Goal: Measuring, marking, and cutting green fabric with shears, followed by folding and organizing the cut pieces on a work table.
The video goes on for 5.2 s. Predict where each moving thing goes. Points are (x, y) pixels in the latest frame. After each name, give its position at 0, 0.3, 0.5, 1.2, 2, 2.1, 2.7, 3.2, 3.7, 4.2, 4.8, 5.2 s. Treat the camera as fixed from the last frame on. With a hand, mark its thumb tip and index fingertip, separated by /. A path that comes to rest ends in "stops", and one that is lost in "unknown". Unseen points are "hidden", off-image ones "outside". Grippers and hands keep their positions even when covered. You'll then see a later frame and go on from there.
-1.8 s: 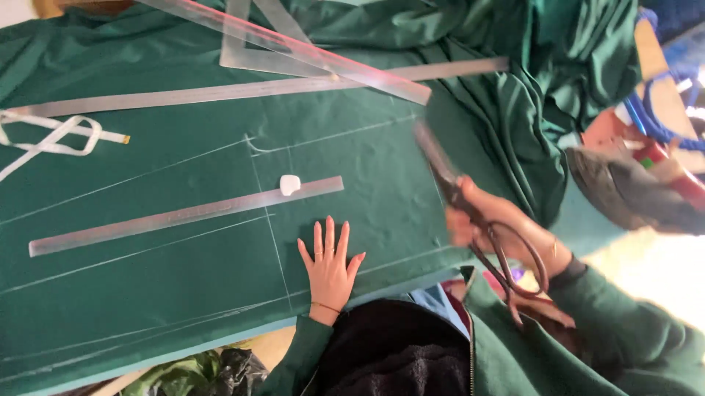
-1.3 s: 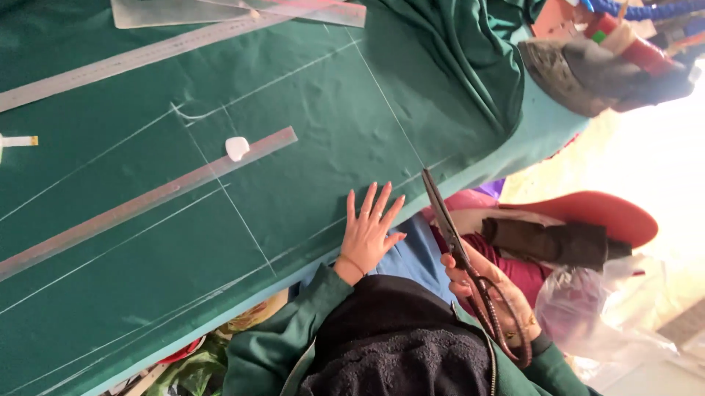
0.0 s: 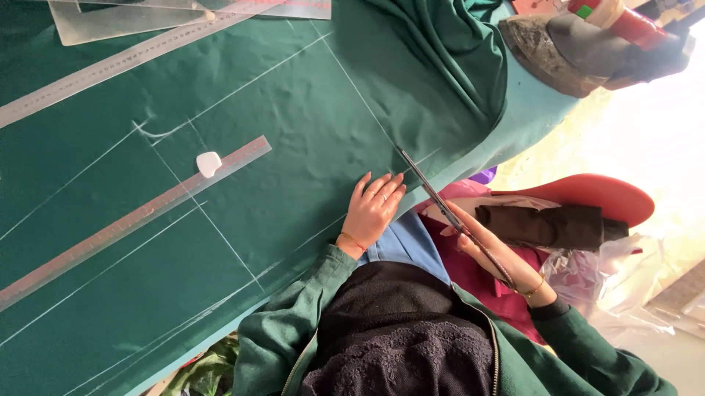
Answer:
large tailor's shears with dark red handles: (454, 220) (449, 217) (448, 216) (430, 185) (403, 151) (399, 147) (375, 115) (364, 96) (396, 113) (482, 134) (473, 130) (463, 141)
left hand: (399, 195)/(405, 187) (399, 195)/(405, 186) (399, 194)/(404, 186) (400, 197)/(405, 186) (398, 196)/(403, 189) (398, 196)/(403, 190) (395, 197)/(403, 191) (396, 197)/(402, 190) (401, 201)/(401, 197) (402, 215)/(412, 207) (411, 181)/(423, 186) (415, 181)/(423, 190)
right hand: (455, 238)/(444, 200) (451, 235)/(442, 201) (454, 228)/(443, 203) (432, 193)/(420, 171) (407, 152)/(398, 140) (403, 146)/(393, 134) (373, 113)/(367, 102) (356, 92)/(359, 85) (403, 107)/(409, 150) (515, 127)/(476, 134) (491, 119)/(455, 137) (482, 143)/(446, 147)

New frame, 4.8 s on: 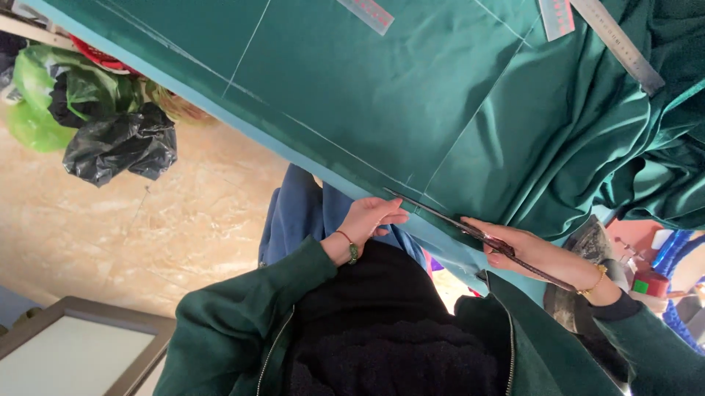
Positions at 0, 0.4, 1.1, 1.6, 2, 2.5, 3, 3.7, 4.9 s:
large tailor's shears with dark red handles: (476, 234) (461, 230) (427, 211) (397, 193) (390, 184) (359, 168) (309, 150) (266, 127) (218, 100)
narrow green fabric strip: (403, 209) (403, 210) (404, 212) (403, 210) (399, 206) (394, 205) (383, 200) (380, 199) (248, 119)
left hand: (401, 198)/(400, 212) (403, 202)/(397, 214) (403, 207)/(402, 213) (406, 213)/(403, 219) (406, 217)/(404, 220) (408, 220)/(407, 221) (400, 227)/(397, 228) (404, 233)/(402, 228) (209, 90)/(216, 99)
right hand: (494, 246)/(461, 221) (468, 248)/(447, 216) (434, 224)/(413, 201) (408, 205)/(393, 191) (394, 191)/(384, 190) (360, 175)/(377, 190) (306, 150)/(335, 171) (258, 124)/(290, 149) (210, 104)/(239, 130)

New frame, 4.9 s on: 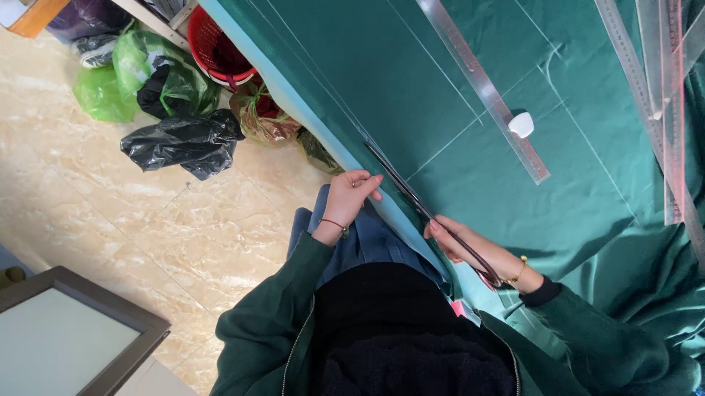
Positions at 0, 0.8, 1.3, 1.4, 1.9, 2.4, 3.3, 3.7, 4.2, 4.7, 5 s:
large tailor's shears with dark red handles: (427, 216) (404, 189) (383, 163) (380, 160) (355, 130) (331, 98) (338, 96) (319, 77) (304, 56) (288, 42) (271, 17)
narrow green fabric strip: (405, 211) (397, 200) (399, 210) (398, 208) (397, 205) (399, 195) (356, 133) (339, 136) stops
left hand: (380, 178)/(379, 184) (381, 180)/(379, 187) (381, 181)/(379, 188) (380, 183)/(377, 189) (379, 186)/(376, 193) (381, 184)/(377, 192) (324, 94)/(318, 95) (288, 76)/(262, 33) (284, 64)/(262, 24) (249, 13)/outside outside
right hand: (425, 220)/(433, 242) (402, 191)/(409, 216) (379, 160)/(389, 190) (377, 161)/(388, 187) (350, 129)/(368, 157) (320, 89)/(339, 128) (334, 84)/(332, 105) (326, 74)/(317, 88) (306, 50)/(299, 75) (287, 34)/(291, 72) (265, 9)/(271, 46)

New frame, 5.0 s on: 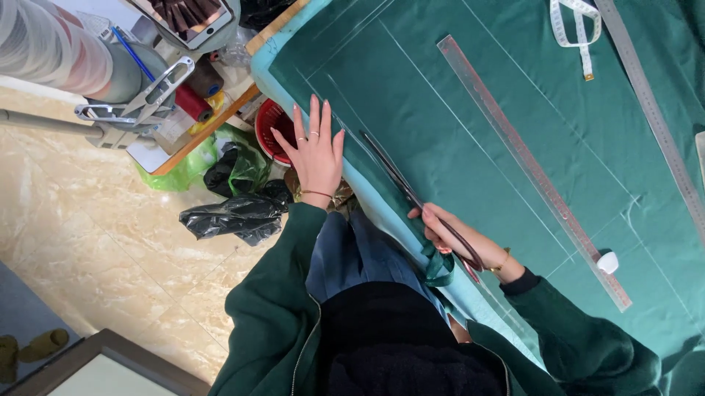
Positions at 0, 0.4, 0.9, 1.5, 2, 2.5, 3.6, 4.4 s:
large tailor's shears with dark red handles: (420, 206) (408, 192) (388, 166) (370, 144) (365, 134) (358, 122) (417, 221) (456, 309)
narrow green fabric strip: (432, 257) (432, 257) (432, 257) (432, 257) (432, 257) (432, 257) (348, 156) (248, 170)
left hand: (342, 129)/(327, 102) (341, 129)/(324, 100) (346, 130)/(318, 98) (349, 134)/(311, 99) (349, 135)/(312, 100) (350, 135)/(311, 100) (332, 135)/(323, 137) (224, 203)/(226, 206)
right hand: (422, 206)/(412, 222) (407, 191)/(415, 213) (390, 166)/(390, 190) (368, 144)/(372, 169) (362, 134)/(372, 155) (353, 121)/(364, 144) (414, 233)/(409, 235) (455, 327)/(440, 316)

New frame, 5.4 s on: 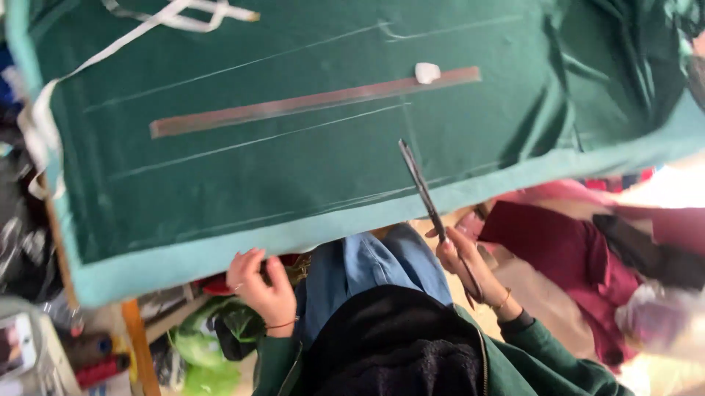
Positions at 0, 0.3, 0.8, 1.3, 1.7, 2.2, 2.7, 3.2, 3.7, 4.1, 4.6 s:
large tailor's shears with dark red handles: (437, 223) (531, 195) (617, 143) (640, 69) (650, 23) outside outside outside outside outside (500, 5)
left hand: (269, 259)/(261, 252) (434, 207)/(432, 182) (553, 90)/(544, 60) (535, 64)/(530, 56) (551, 51)/(547, 58) (549, 49)/(545, 65) (549, 49)/(548, 62) (548, 51)/(548, 61) (552, 51)/(548, 60) (553, 53)/(549, 60) (556, 52)/(552, 54)
right hand: (441, 242)/(427, 239) (537, 201)/(512, 213) (632, 148)/(602, 140) (654, 58)/(628, 95) (672, 11)/(621, 42) outside outside outside outside/(543, 2) outside/(528, 15) outside/(495, 20)

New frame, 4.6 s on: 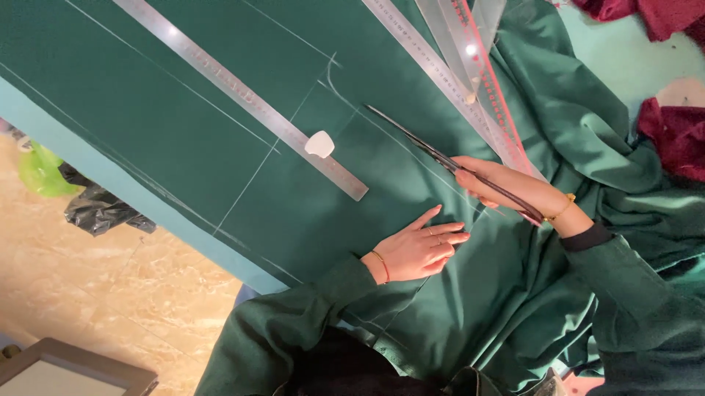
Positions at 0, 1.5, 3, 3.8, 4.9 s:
large tailor's shears with dark red handles: (449, 165) (395, 154) (300, 143) (297, 143) (391, 77)
left hand: (451, 255)/(446, 253) (435, 286)/(449, 260) (314, 320)/(348, 302) (248, 309)/(290, 295) (332, 136)/(335, 78)
right hand: (457, 173)/(440, 172) (388, 157)/(391, 178) (298, 132)/(291, 163) (298, 141)/(281, 172) (393, 90)/(376, 86)

